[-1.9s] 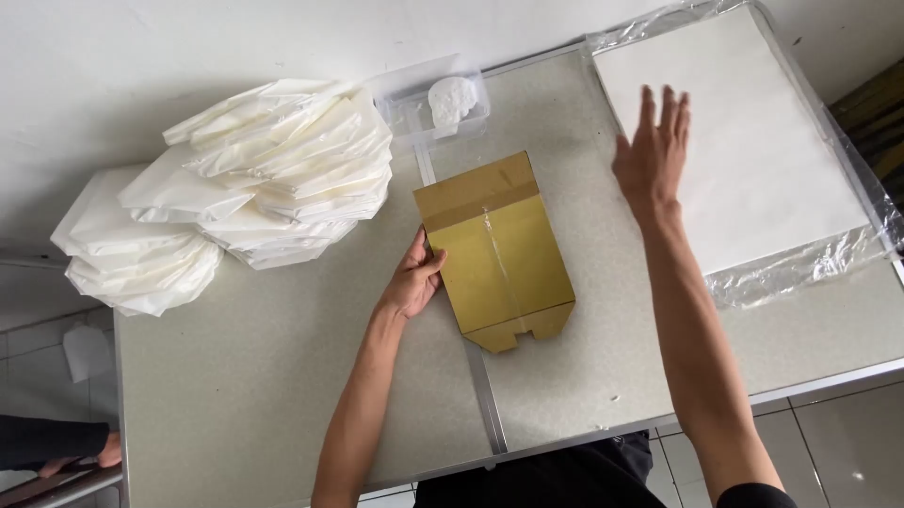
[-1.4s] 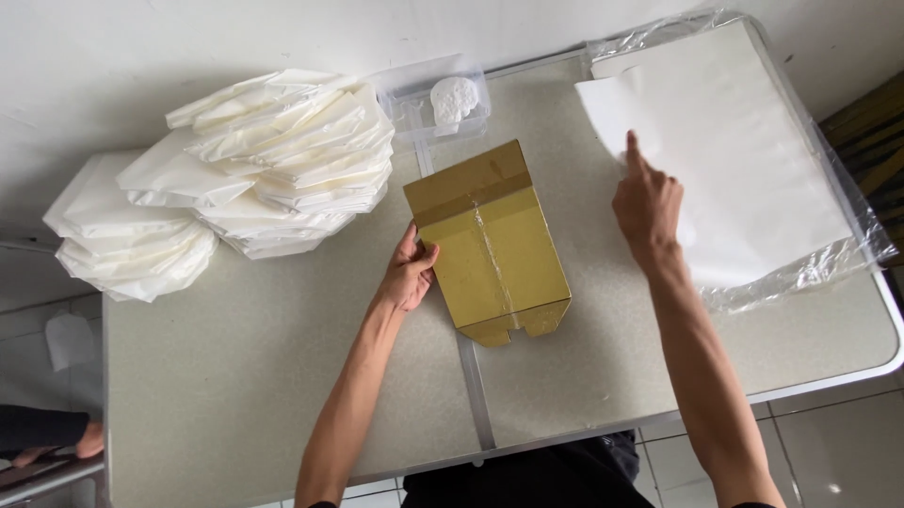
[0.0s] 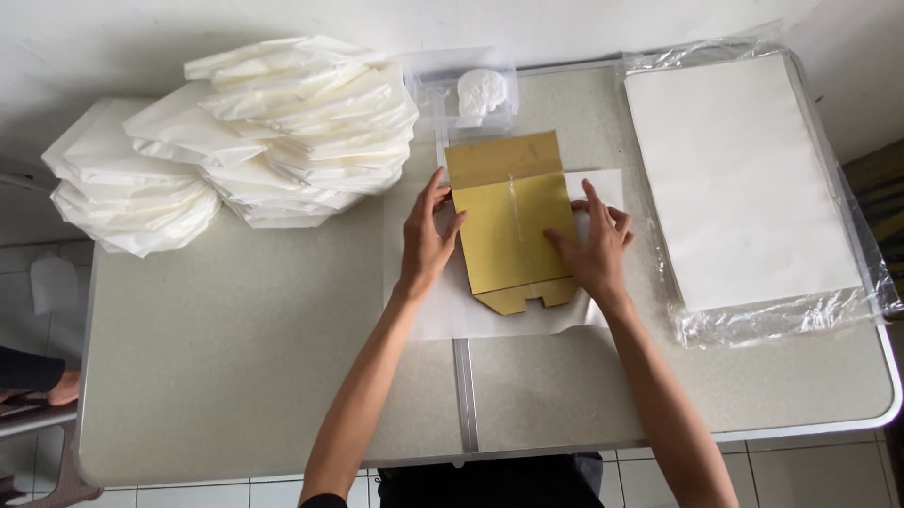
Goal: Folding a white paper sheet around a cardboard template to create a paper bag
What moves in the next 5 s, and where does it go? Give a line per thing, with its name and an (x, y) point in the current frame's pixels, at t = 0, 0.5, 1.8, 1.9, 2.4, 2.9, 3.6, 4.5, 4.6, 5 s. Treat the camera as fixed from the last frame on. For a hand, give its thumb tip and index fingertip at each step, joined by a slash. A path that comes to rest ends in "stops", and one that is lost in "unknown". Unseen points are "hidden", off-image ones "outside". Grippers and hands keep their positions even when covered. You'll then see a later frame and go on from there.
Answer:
yellow-brown cardboard template: (514, 223) (491, 232) (488, 227) stops
white paper sheet: (508, 258) (491, 263) (496, 261) (495, 260) stops
left hand: (464, 209)/(438, 168) (451, 246)/(427, 203) (466, 257)/(425, 207) (466, 255)/(426, 206) (466, 254)/(426, 205) (465, 253)/(430, 208) (464, 253)/(454, 215) (486, 275)/(476, 229) (487, 276)/(476, 228) (476, 311)/(441, 218)
right hand: (547, 235)/(585, 185) (530, 237)/(555, 187) (540, 234)/(556, 185) (539, 234)/(555, 185) (542, 235)/(559, 183) (539, 237)/(550, 191) (540, 233)/(545, 200) (588, 227)/(605, 213) (585, 227)/(601, 217) (594, 228)/(621, 186)

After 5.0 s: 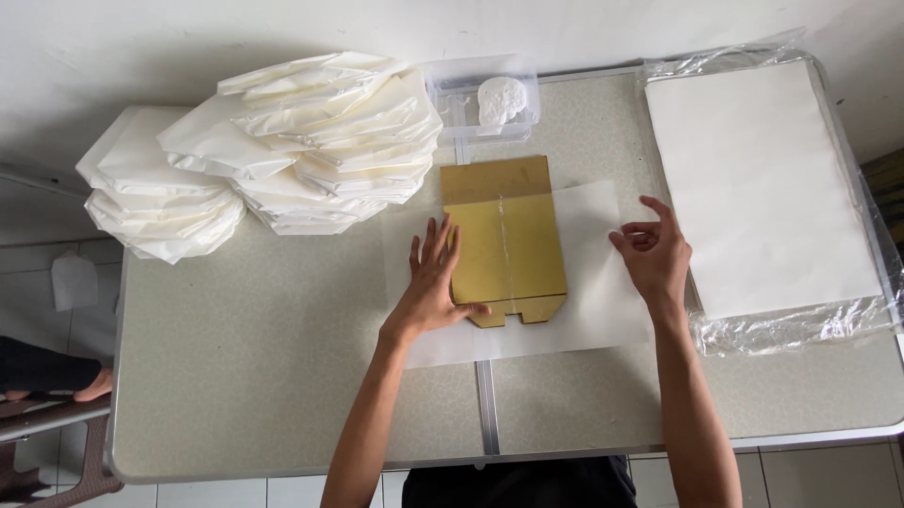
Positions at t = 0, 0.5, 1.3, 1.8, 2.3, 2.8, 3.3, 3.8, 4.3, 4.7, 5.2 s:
white paper sheet: (510, 274) (500, 277) (482, 276) stops
left hand: (497, 320)/(463, 228) (503, 329)/(482, 240) (483, 263)/(452, 223) (488, 264)/(456, 225) (481, 261)/(456, 226) (481, 261)/(456, 227) (483, 262)/(455, 223) (524, 222)/(539, 211) (538, 222)/(552, 199) (561, 237)/(554, 194) (565, 255)/(546, 217)
right hand: (614, 240)/(643, 200) (544, 237)/(542, 217) (526, 240)/(530, 208) (524, 241)/(526, 206) (521, 243)/(519, 210) (518, 249)/(517, 214) (517, 249)/(518, 213) (549, 233)/(595, 185) (557, 291)/(590, 197) (572, 349)/(593, 250) (573, 238)/(572, 186)

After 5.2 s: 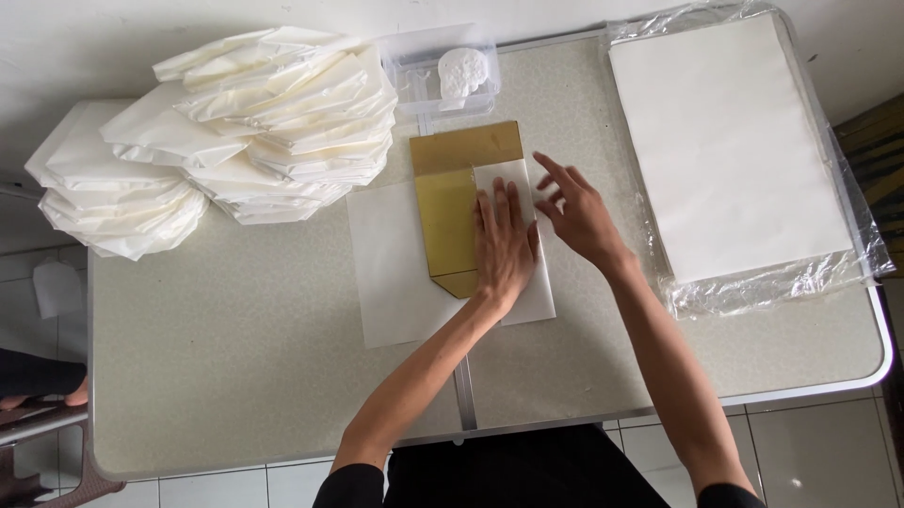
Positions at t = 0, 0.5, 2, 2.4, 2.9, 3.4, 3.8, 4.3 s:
left hand: (533, 225)/(511, 187) (543, 251)/(524, 217) (496, 245)/(490, 203) (497, 243)/(490, 200) (498, 248)/(484, 204) (500, 248)/(480, 204) stops
right hand: (539, 207)/(534, 153) (521, 207)/(509, 139) (454, 125)/(475, 61) (509, 74)/(494, 71) (497, 197)/(484, 181) (513, 202)/(488, 198) (525, 200)/(487, 147) (529, 216)/(494, 208)

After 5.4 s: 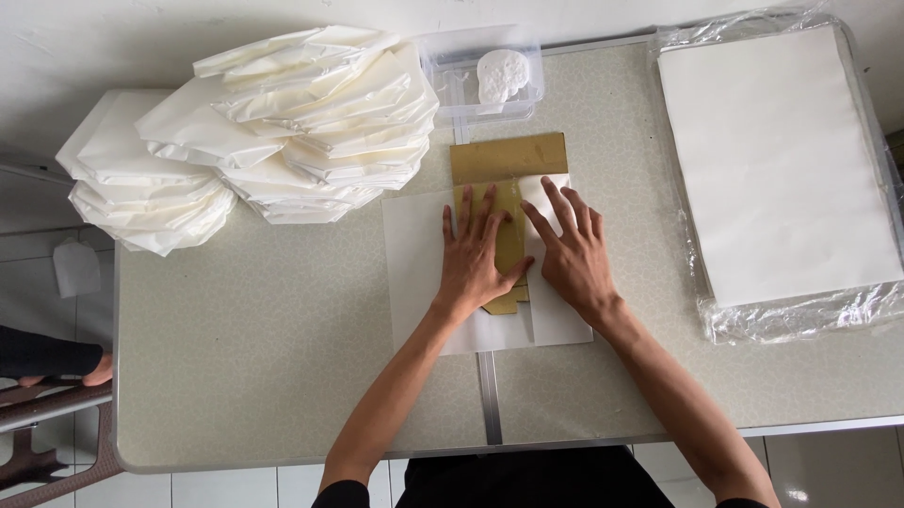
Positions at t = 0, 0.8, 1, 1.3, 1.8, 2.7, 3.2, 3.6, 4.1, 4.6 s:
left hand: (535, 263)/(510, 218) (533, 263)/(507, 214) (532, 262)/(507, 213) (533, 261)/(508, 211) (532, 263)/(507, 208) (532, 262)/(507, 200) (532, 261)/(504, 196) stops
right hand: (565, 238)/(525, 208) (552, 224)/(519, 193) (556, 216)/(517, 181) (567, 249)/(527, 220) (551, 234)/(517, 199) (550, 257)/(523, 222) (562, 243)/(517, 210) (550, 239)/(509, 202) (551, 226)/(504, 191) (552, 129)/(547, 84)

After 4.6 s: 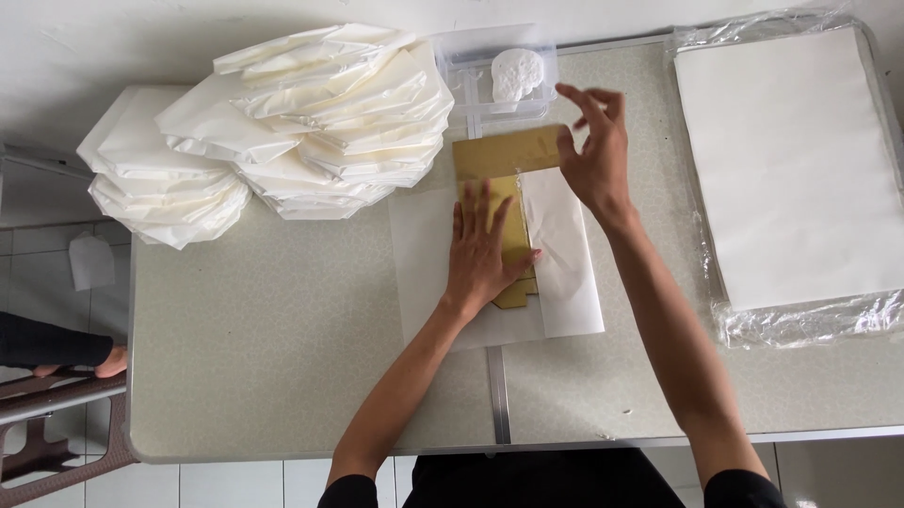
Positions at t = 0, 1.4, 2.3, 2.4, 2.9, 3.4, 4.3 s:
left hand: (542, 252)/(512, 193) (509, 235)/(490, 197) stops
right hand: (565, 130)/(560, 86) (541, 239)/(531, 217) (550, 234)/(534, 226) (550, 236)/(534, 224) (557, 239)/(535, 225) (570, 228)/(535, 237) (575, 231)/(532, 240)

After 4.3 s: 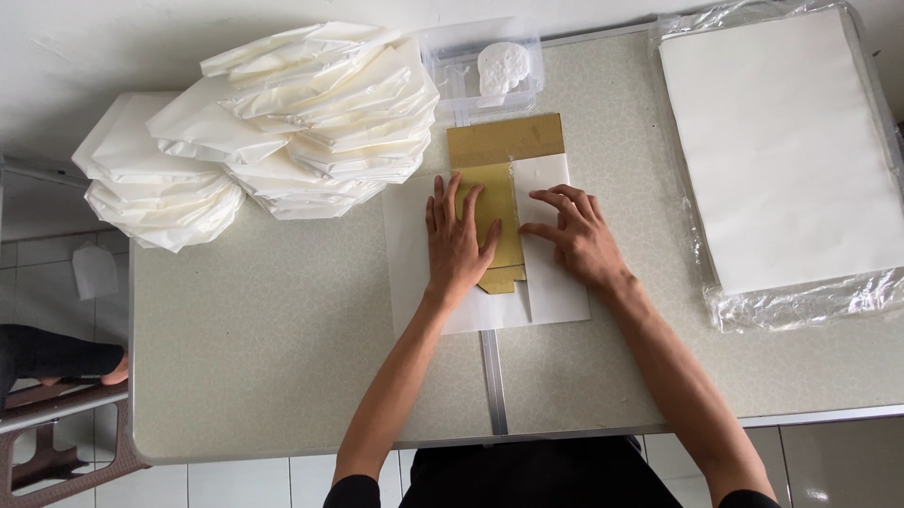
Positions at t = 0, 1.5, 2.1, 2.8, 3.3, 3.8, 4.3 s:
right hand: (565, 218)/(523, 228) (558, 242)/(523, 265) (566, 147)/(534, 142) (507, 118)/(502, 86) (545, 249)/(530, 242) (546, 253)/(526, 252) (565, 246)/(526, 241)

